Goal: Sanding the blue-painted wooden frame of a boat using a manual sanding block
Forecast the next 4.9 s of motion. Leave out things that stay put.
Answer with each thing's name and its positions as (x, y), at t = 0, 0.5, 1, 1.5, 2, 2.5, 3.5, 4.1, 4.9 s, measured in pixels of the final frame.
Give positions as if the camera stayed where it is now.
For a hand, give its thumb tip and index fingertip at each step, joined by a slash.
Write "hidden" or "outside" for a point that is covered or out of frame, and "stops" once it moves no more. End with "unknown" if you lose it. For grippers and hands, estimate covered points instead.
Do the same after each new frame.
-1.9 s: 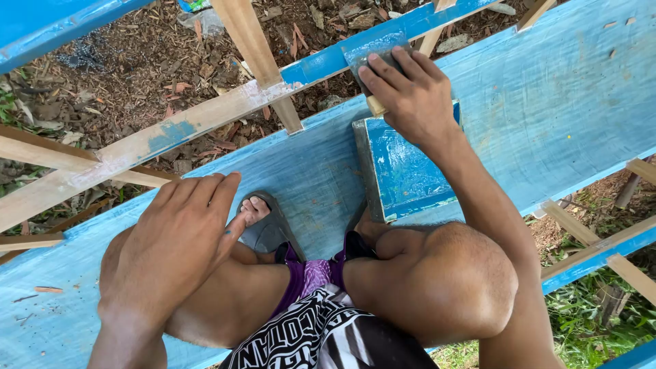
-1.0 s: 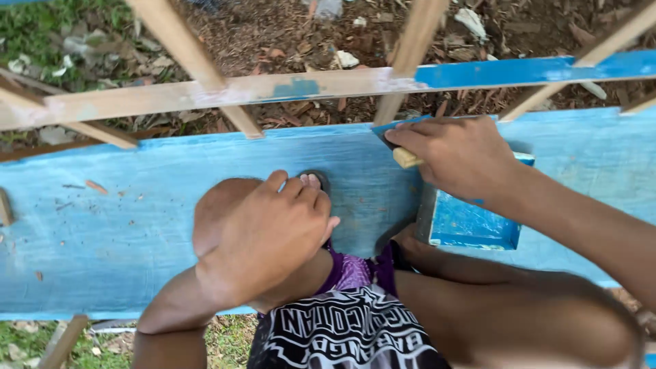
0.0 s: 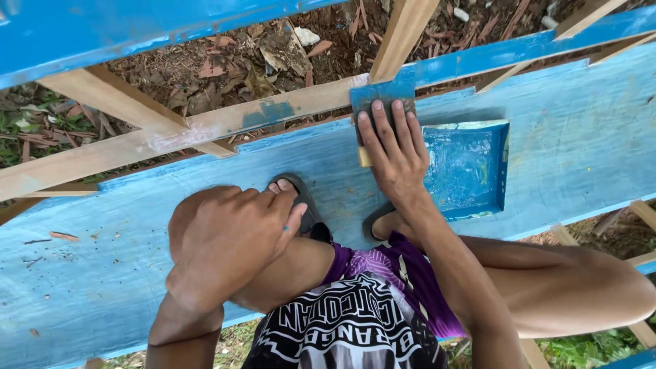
wide metal scraper with wooden handle: (382, 118) (390, 119) (388, 117) (386, 120) (438, 105) (434, 93) (428, 117) (463, 84) (500, 93)
left hand: (301, 207)/(278, 200) (298, 201)/(273, 209) (301, 206)/(279, 208) (298, 210)/(285, 201) (305, 205)/(280, 206) (309, 206)/(285, 207) (311, 206)/(285, 208) (310, 211)/(290, 204) (311, 214)/(292, 207)
right hand: (362, 133)/(359, 115) (375, 134)/(369, 120) (374, 131)/(367, 114) (368, 136)/(367, 120) (421, 110)/(418, 102) (413, 102)/(411, 91) (416, 129)/(407, 117) (443, 90)/(440, 78) (478, 98)/(483, 90)

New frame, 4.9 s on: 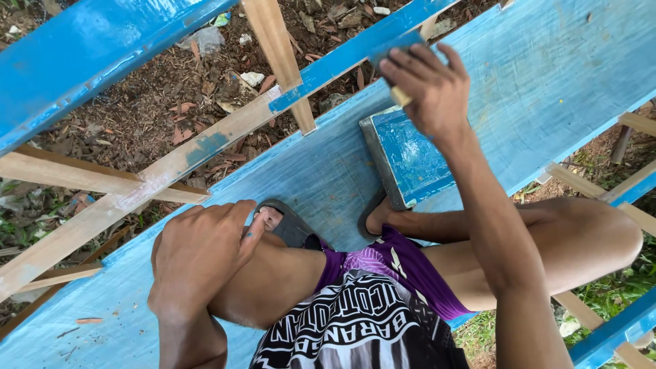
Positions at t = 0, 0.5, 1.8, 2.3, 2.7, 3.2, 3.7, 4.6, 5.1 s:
wide metal scraper with wooden handle: (398, 62) (409, 59) (250, 142) (254, 144) (274, 165) (350, 85) (339, 83) (375, 78) (382, 57)
left hand: (263, 220)/(248, 220) (266, 221)/(247, 218) (255, 249)/(236, 259) (260, 253)/(242, 262) (253, 248)/(235, 257) (263, 239)/(245, 246) stops
right hand: (384, 72)/(381, 64) (392, 62)/(382, 52) (251, 168)/(232, 152) (255, 171)/(236, 158) (267, 178)/(257, 170) (345, 93)/(329, 82) (346, 90)/(318, 82) (364, 83)/(355, 77) (370, 62)/(355, 48)

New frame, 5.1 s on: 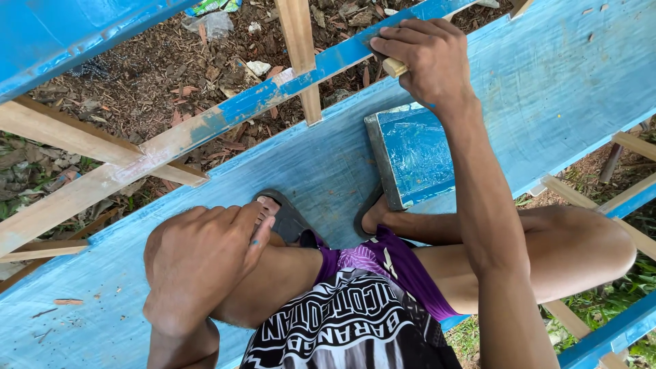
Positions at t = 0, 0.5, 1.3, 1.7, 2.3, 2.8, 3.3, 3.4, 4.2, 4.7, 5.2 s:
wide metal scraper with wooden handle: (398, 49) (399, 62) (433, 25) (439, 39) (458, 22) (432, 26) (429, 25) (428, 25) (428, 25) (430, 30) (433, 62)
left hand: (269, 217)/(249, 225) (269, 211)/(247, 219) (269, 216)/(249, 223) (268, 214)/(251, 217) (272, 214)/(257, 213) (270, 216)/(255, 212) (263, 215)/(252, 205) (262, 216)/(252, 203) (264, 212)/(254, 195) (266, 207)/(255, 191) (272, 209)/(259, 202)
right hand: (385, 53)/(372, 38) (393, 67)/(380, 52) (419, 26)/(409, 16) (426, 42)/(414, 29) (432, 25)/(432, 11) (416, 41)/(415, 25) (413, 44)/(412, 27) (412, 45)/(411, 27) (413, 43)/(410, 25) (413, 54)/(413, 34) (424, 76)/(418, 64)

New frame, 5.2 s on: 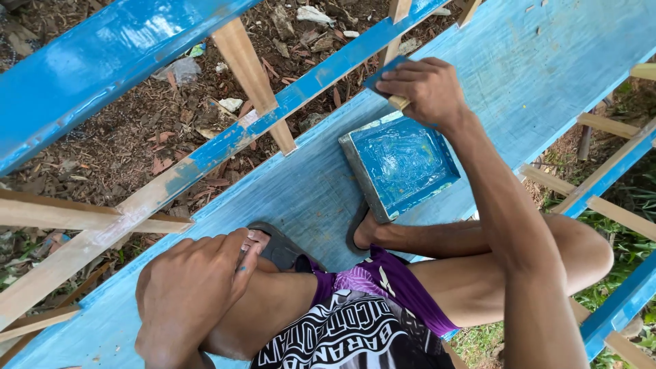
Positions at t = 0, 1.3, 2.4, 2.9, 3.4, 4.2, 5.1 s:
wide metal scraper with wooden handle: (391, 81) (232, 156) (248, 151) (250, 156) (222, 161) (250, 155) (311, 148)
left hand: (256, 248)/(243, 242) (242, 281)/(216, 270) (246, 256)/(224, 244) (251, 258)/(229, 268) (248, 271)/(228, 280) (249, 264)/(229, 271) (255, 259)/(241, 262)
right hand: (385, 94)/(378, 84) (227, 169)/(211, 161) (247, 168)/(229, 159) (259, 175)/(238, 170) (211, 179)/(204, 167) (253, 174)/(234, 164) (346, 138)/(302, 147)

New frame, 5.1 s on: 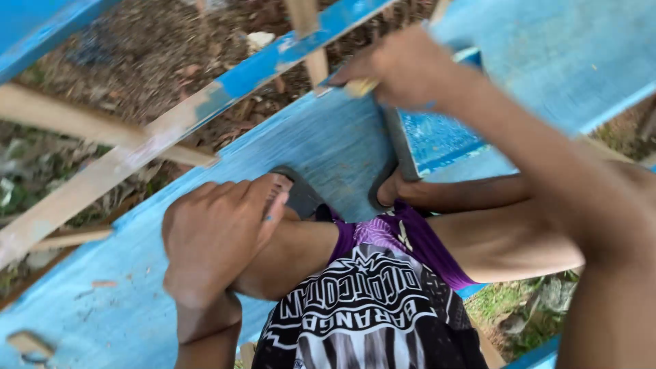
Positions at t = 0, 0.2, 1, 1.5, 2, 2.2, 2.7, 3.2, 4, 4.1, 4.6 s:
wide metal scraper with wooden handle: (348, 82) (489, 95) (459, 106) (465, 134) (475, 132) (462, 143) (451, 148) (439, 153) (420, 32) (356, 59) (267, 85)
square metal tray of blue paint: (437, 125) (437, 125) (405, 124) (400, 131) (411, 120) stops
left hand: (281, 193)/(266, 194) (290, 188)/(277, 173) (281, 149)/(276, 136) (375, 107)/(372, 99) (379, 141)/(377, 136) (387, 148)/(388, 141) (347, 156)/(350, 140) (327, 156)/(332, 155) (198, 255)/(195, 253) (196, 256)/(197, 247) (173, 254)/(176, 235)
right hand: (389, 73)/(338, 80) (506, 102)/(489, 98) (462, 120)/(458, 107) (452, 139)/(459, 138) (463, 135)/(467, 126) (463, 145)/(465, 137) (457, 146)/(451, 153) (429, 146)/(417, 142) (419, 43)/(456, 9) (335, 67)/(346, 57) (257, 113)/(251, 99)

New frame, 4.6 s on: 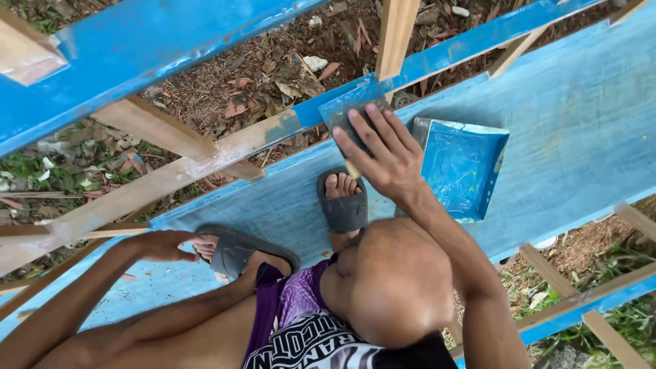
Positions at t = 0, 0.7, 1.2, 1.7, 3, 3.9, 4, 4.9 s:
wide metal scraper with wooden handle: (357, 121) (351, 115) (349, 112) (350, 113) (362, 120) (305, 151) (311, 160) (269, 172)
left hand: (208, 261)/(211, 241) (201, 247)/(204, 236) (195, 245)/(200, 234) (194, 246)/(196, 230) (193, 249)/(195, 233) (188, 251)/(190, 235) (189, 257)/(193, 245) (95, 267)/(114, 252)
right hand: (342, 146)/(335, 132) (338, 142)/(330, 126) (338, 128)/(328, 119) (339, 137)/(332, 124) (356, 135)/(341, 126) (296, 207)/(293, 164) (299, 196)/(297, 166) (270, 189)/(247, 184)

